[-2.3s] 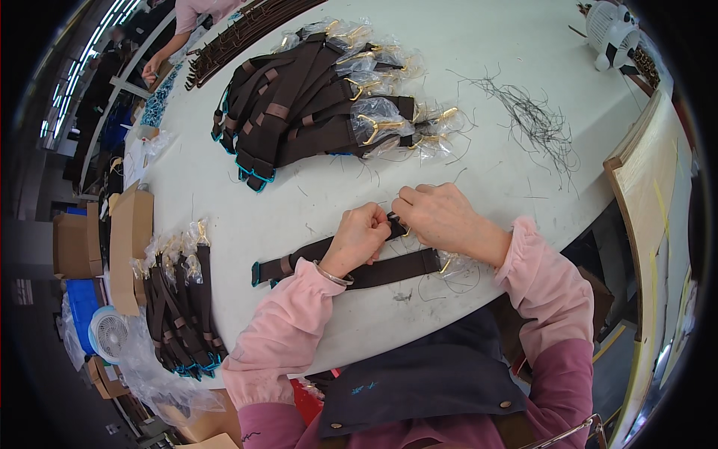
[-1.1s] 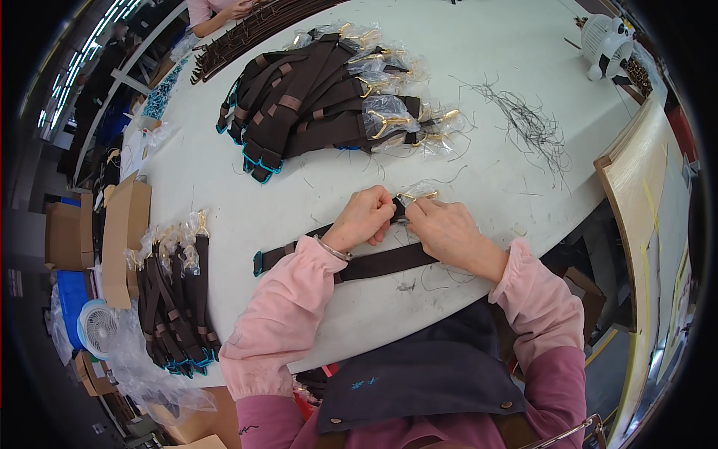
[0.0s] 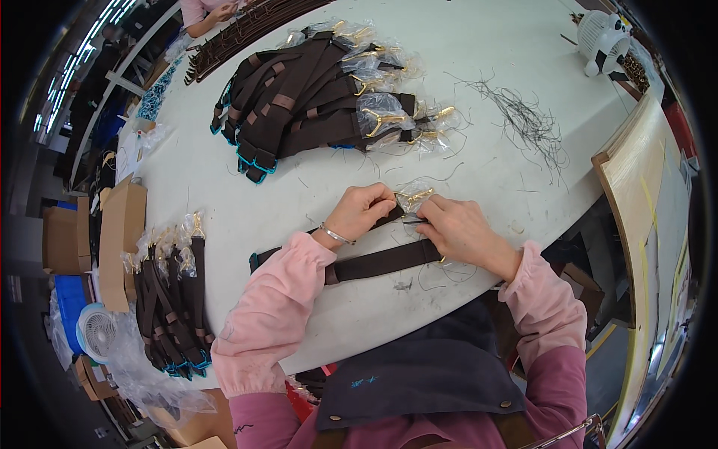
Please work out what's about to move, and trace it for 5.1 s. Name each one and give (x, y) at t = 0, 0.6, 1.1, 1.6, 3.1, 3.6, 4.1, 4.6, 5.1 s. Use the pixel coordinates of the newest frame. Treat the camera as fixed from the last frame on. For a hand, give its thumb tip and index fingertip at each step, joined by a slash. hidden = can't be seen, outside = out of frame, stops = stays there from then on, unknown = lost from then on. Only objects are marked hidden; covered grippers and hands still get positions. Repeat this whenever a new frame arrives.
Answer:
small metal thread snips: (417, 221) (406, 215) (445, 192) (443, 228) (437, 214) (439, 225) (422, 234) (422, 239) (422, 242)
left hand: (393, 205)/(391, 206) (394, 204)/(395, 207) (390, 163)/(393, 157) (404, 245)/(408, 236) (390, 232)/(388, 226) (396, 235)/(398, 232) (403, 238)/(406, 234) (400, 239)/(405, 233) (403, 230)/(402, 225)
right hand: (422, 229)/(428, 217) (424, 224)/(417, 214) (442, 205)/(447, 192) (442, 240)/(449, 225) (432, 225)/(439, 212) (442, 238)/(442, 227) (432, 244)/(433, 235) stops

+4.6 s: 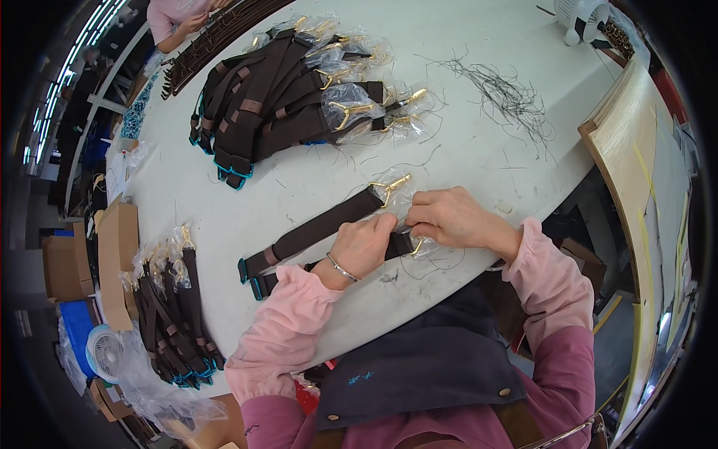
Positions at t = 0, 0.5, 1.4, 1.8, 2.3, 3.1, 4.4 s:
small metal thread snips: (406, 228) (406, 231) (423, 235) (435, 233) (429, 240) (423, 241) (420, 243)
left hand: (384, 229)/(388, 224) (386, 221)/(383, 216) (407, 182)/(410, 166) (400, 238)/(408, 224) (402, 235)/(404, 232) (409, 231)/(414, 220) (411, 229)/(408, 231)
right hand: (416, 234)/(417, 225) (415, 238)/(414, 225) (434, 249)/(433, 236) (439, 246)/(440, 227) (434, 254)/(439, 236) (432, 252)/(440, 241) (426, 255)/(437, 246)

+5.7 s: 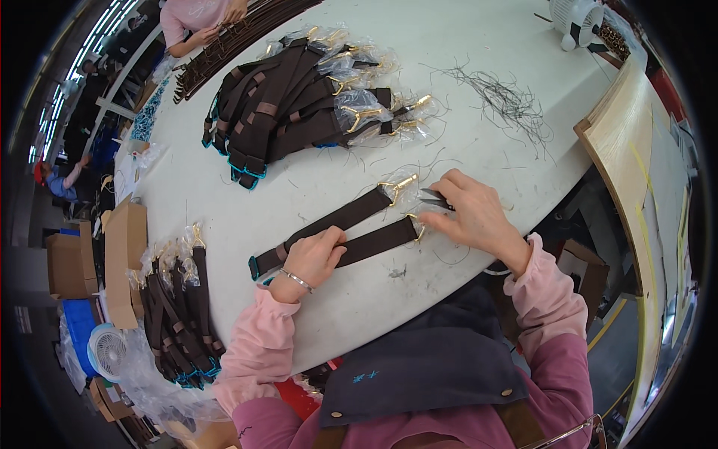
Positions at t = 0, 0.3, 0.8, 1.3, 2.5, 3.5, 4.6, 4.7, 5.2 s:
small metal thread snips: (438, 200) (431, 215) (429, 220) (416, 204) (407, 215) (430, 233) (446, 209) (445, 227) (423, 240)
left hand: (341, 248)/(338, 241) (351, 246)/(348, 238) (392, 233)/(392, 230) (390, 227)/(391, 224) (389, 227)/(391, 224) (387, 221)/(389, 220) (410, 238)/(402, 232) (408, 233)/(400, 229) (405, 226)/(399, 226)
right hand: (429, 215)/(441, 202) (430, 222)/(432, 210) (426, 227)/(430, 210) (421, 218)/(422, 202) (417, 225)/(419, 215) (436, 243)/(442, 228) (444, 224)/(449, 207) (443, 242)/(450, 224) (426, 251)/(439, 244)

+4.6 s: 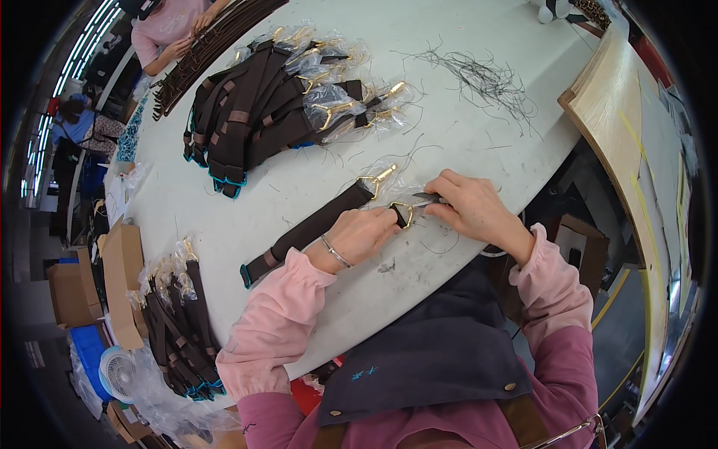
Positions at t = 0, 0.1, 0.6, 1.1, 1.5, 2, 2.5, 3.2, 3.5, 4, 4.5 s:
small metal thread snips: (430, 198) (430, 216) (409, 232) (412, 228) (411, 228) (410, 229) (408, 236) (428, 226) (390, 203) (404, 177) (409, 194)
brown strap with gold clasp: (314, 224) (314, 224) (314, 224) (314, 224) (314, 224) (314, 224) (314, 224) (314, 224) (311, 228) (305, 219) (320, 248)
brown strap with gold clasp: (339, 242) (337, 243) (339, 244) (341, 243) (341, 243) (341, 243) (344, 248) (331, 272) (328, 274) (328, 274) (324, 270)
left hand: (396, 230)/(387, 225) (393, 226)/(384, 223) (389, 219)/(383, 220) (393, 216)/(388, 216) (395, 215)/(389, 218) (395, 217)/(389, 220) (398, 203)/(393, 210) (323, 286)/(316, 267) (333, 249)/(322, 230) (298, 232)/(292, 220) (267, 287)/(257, 261)
right hand: (429, 214)/(432, 195) (429, 232)/(435, 213) (414, 242)/(426, 234) (416, 238)/(428, 230) (415, 239)/(427, 231) (415, 239)/(425, 230) (411, 248)/(421, 234) (419, 231)/(431, 221) (391, 208)/(392, 189) (398, 182)/(399, 172) (398, 200)/(401, 185)

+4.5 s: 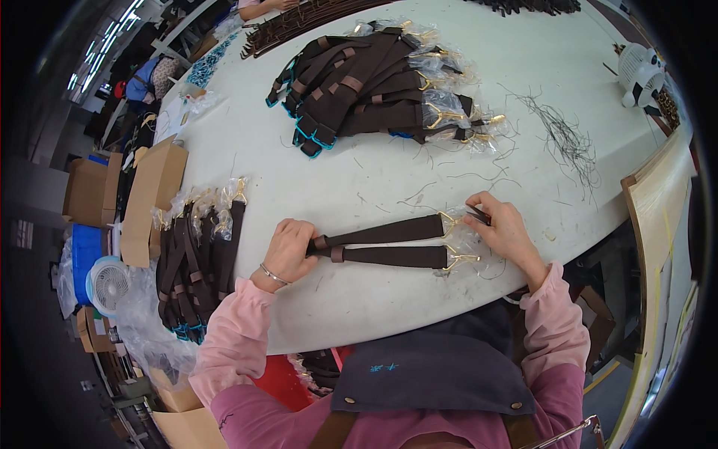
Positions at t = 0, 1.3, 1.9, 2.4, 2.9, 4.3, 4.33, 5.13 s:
small metal thread snips: (479, 216) (455, 193) (473, 248) (516, 159) (458, 185) (467, 213) (464, 211) (444, 223)
brown strap with gold clasp: hidden hidden hidden (353, 65) (376, 156) (370, 250) stops
left hand: (312, 253)/(313, 225) (212, 270)/(187, 240) (242, 176)/(227, 155) (355, 82)/(338, 67) (360, 191)/(354, 156) (435, 248)/(424, 239) (432, 244)/(423, 238) (428, 221)/(428, 204)
right hand: (468, 217)/(474, 205) (455, 202)/(453, 182) (480, 243)/(476, 225) (515, 164)/(519, 150) (448, 188)/(447, 161) (463, 233)/(471, 220) (461, 230)/(468, 216) (453, 227)/(456, 222)

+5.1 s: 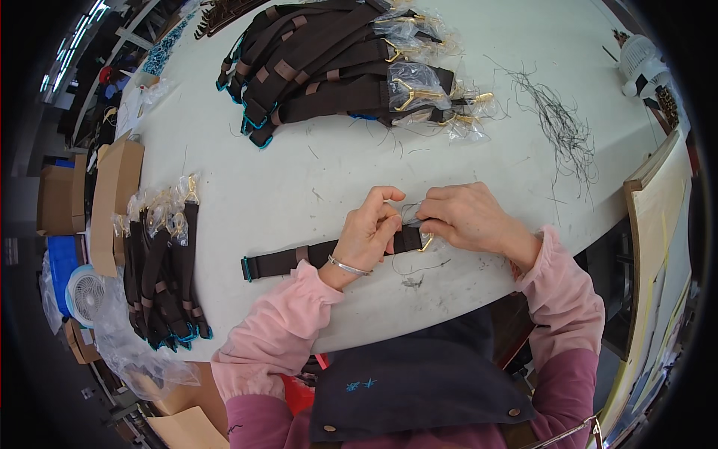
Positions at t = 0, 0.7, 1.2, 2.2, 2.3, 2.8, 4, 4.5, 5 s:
small metal thread snips: (416, 221) (415, 226) (411, 226) (434, 233) (433, 234) (425, 241) (419, 245) (415, 246) (456, 219)
brown strap with gold clasp: (333, 251) (334, 250) (333, 251) (339, 246) (339, 246) (340, 246) (338, 242) (338, 241) (348, 237)
left hand: (397, 219)/(398, 197) (391, 216)/(392, 193) (394, 216)/(389, 195) (403, 233)/(404, 225) (403, 233)/(403, 225) (407, 227)/(410, 224) (388, 237)/(399, 230) (394, 234)/(397, 227) (388, 230)/(383, 204)
right hand: (427, 227)/(430, 220) (425, 233)/(430, 223) (421, 231)/(427, 223) (441, 248)/(444, 229) (441, 251)/(445, 232) (430, 252)/(443, 244) (434, 253)/(436, 250) (434, 253)/(435, 252) (446, 230)/(455, 213)

